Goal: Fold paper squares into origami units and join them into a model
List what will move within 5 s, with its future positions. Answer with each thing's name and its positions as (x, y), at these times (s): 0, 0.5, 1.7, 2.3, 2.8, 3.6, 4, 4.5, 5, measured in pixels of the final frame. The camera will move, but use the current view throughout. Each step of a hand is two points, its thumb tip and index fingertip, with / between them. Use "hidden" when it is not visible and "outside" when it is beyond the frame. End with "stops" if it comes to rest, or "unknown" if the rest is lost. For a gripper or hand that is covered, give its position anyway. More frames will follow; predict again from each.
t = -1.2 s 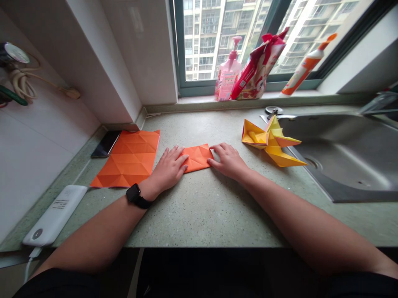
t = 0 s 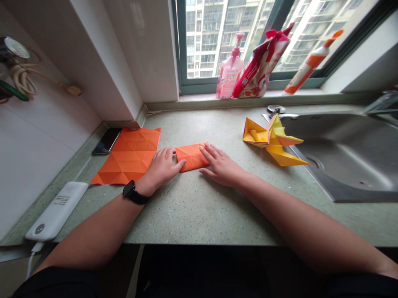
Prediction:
small orange paper square: (193, 157) (197, 149) (196, 163) (199, 161) (206, 164) (196, 153) (195, 158) (197, 155) (199, 154)
left hand: (184, 161)/(178, 155) (180, 155)/(179, 158) (180, 149)/(176, 154) (174, 157)/(174, 147) (185, 170)/(192, 166) (183, 164)/(182, 158) (188, 167)/(177, 141) (192, 172)/(199, 163) (190, 166)/(193, 155)
right hand: (199, 172)/(197, 149) (206, 161)/(214, 132) (207, 157)/(208, 153) (209, 158)/(209, 146) (211, 156)/(211, 145) (210, 160)/(209, 162) (210, 159)/(214, 160) (210, 156)/(206, 150) (198, 177)/(191, 168)

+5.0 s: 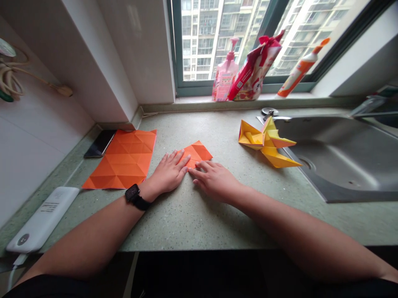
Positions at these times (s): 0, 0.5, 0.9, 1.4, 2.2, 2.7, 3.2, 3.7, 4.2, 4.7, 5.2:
small orange paper square: (195, 156) (193, 155) (192, 154) (189, 157) (178, 141) (185, 155) (185, 157) (190, 163) (187, 160) (187, 159) (189, 156)
left hand: (186, 168)/(190, 157) (186, 168)/(188, 157) (188, 168)/(186, 155) (175, 163)/(171, 150) (164, 146)/(161, 150) (189, 174)/(191, 170) (186, 175)/(184, 179) (186, 178)/(194, 180) (188, 177)/(195, 166) (190, 176)/(196, 176) (191, 174)/(196, 170)
right hand: (194, 179)/(187, 170) (209, 164)/(209, 169) (197, 170)/(192, 162) (206, 167)/(203, 168) (208, 158)/(207, 135) (203, 170)/(198, 173) (206, 170)/(203, 174) (207, 164)/(210, 167) (204, 159)/(200, 153) (203, 158)/(200, 153) (198, 175)/(194, 175)

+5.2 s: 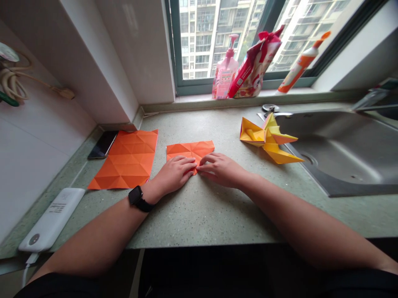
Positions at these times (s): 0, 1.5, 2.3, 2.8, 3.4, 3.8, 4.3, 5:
left hand: (194, 172)/(198, 169) (192, 179)/(197, 178) (192, 184)/(196, 180) (188, 176)/(194, 170) (172, 167)/(181, 168) (175, 166)/(184, 166) (181, 165)/(185, 157) (191, 175)/(195, 175)
right hand: (201, 173)/(196, 173) (210, 155)/(205, 153) (218, 152)/(215, 145) (203, 166)/(197, 165) (204, 166)/(202, 169) (202, 171)/(197, 173) stops

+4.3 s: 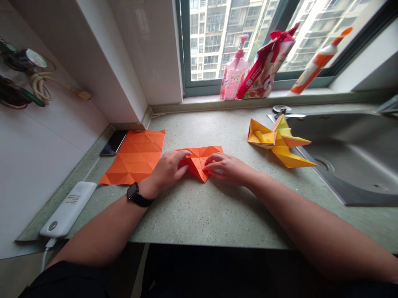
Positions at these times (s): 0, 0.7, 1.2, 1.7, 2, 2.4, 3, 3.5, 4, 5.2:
left hand: (186, 165)/(191, 157) (196, 175)/(200, 175) (196, 185)/(203, 184) (192, 182)/(195, 181) (183, 174)/(183, 174) (177, 167)/(175, 168) (198, 189)/(202, 187) (201, 192)/(206, 185) (205, 193)/(210, 178) (200, 171)/(205, 164)
right hand: (209, 173)/(204, 175) (208, 171)/(205, 173) (206, 174)/(200, 174) (206, 175)/(201, 174) (207, 174)/(201, 173) (209, 171)/(201, 174) (217, 172)/(200, 174) (213, 171)/(199, 169) (210, 166)/(200, 159) (208, 180)/(199, 180)

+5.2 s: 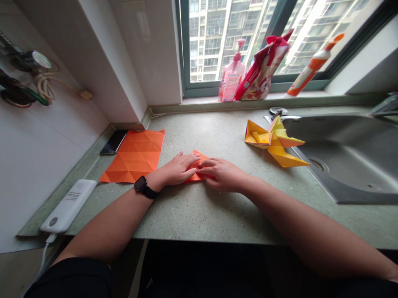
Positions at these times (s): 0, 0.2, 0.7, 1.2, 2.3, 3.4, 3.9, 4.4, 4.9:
left hand: (198, 170)/(203, 164) (201, 186)/(198, 170) (193, 179)/(200, 178) (185, 173)/(191, 177) (191, 168)/(198, 169) (193, 175)/(200, 175) (191, 174)/(201, 176) (194, 175)/(203, 172) (189, 174)/(188, 175)
right hand: (206, 179)/(197, 179) (204, 180)/(198, 175) (208, 174)/(202, 177) (209, 175)/(206, 179) (211, 163)/(211, 161) (219, 171)/(220, 178) (231, 168)/(235, 175) (207, 171)/(203, 173) (207, 175)/(203, 173)

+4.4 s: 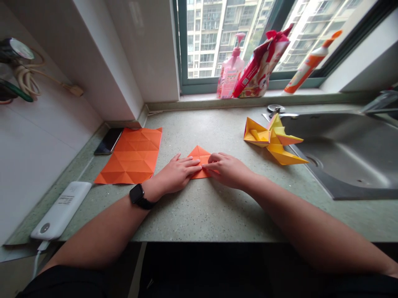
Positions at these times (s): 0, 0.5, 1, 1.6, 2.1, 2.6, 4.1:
small orange paper square: (200, 162) (197, 164) (196, 164) (198, 161) (187, 158) (198, 156) (196, 164)
left hand: (193, 174)/(203, 171) (188, 174)/(188, 174) (176, 185)/(175, 178) (180, 165)/(182, 166) (160, 141)/(160, 135) (186, 166)/(189, 161) (198, 181)/(191, 171)
right hand: (206, 170)/(202, 172) (206, 174)/(203, 172) (207, 178)/(203, 172) (206, 179)/(202, 168) (208, 165)/(206, 168) (207, 160)/(209, 145) (207, 172)/(206, 174)

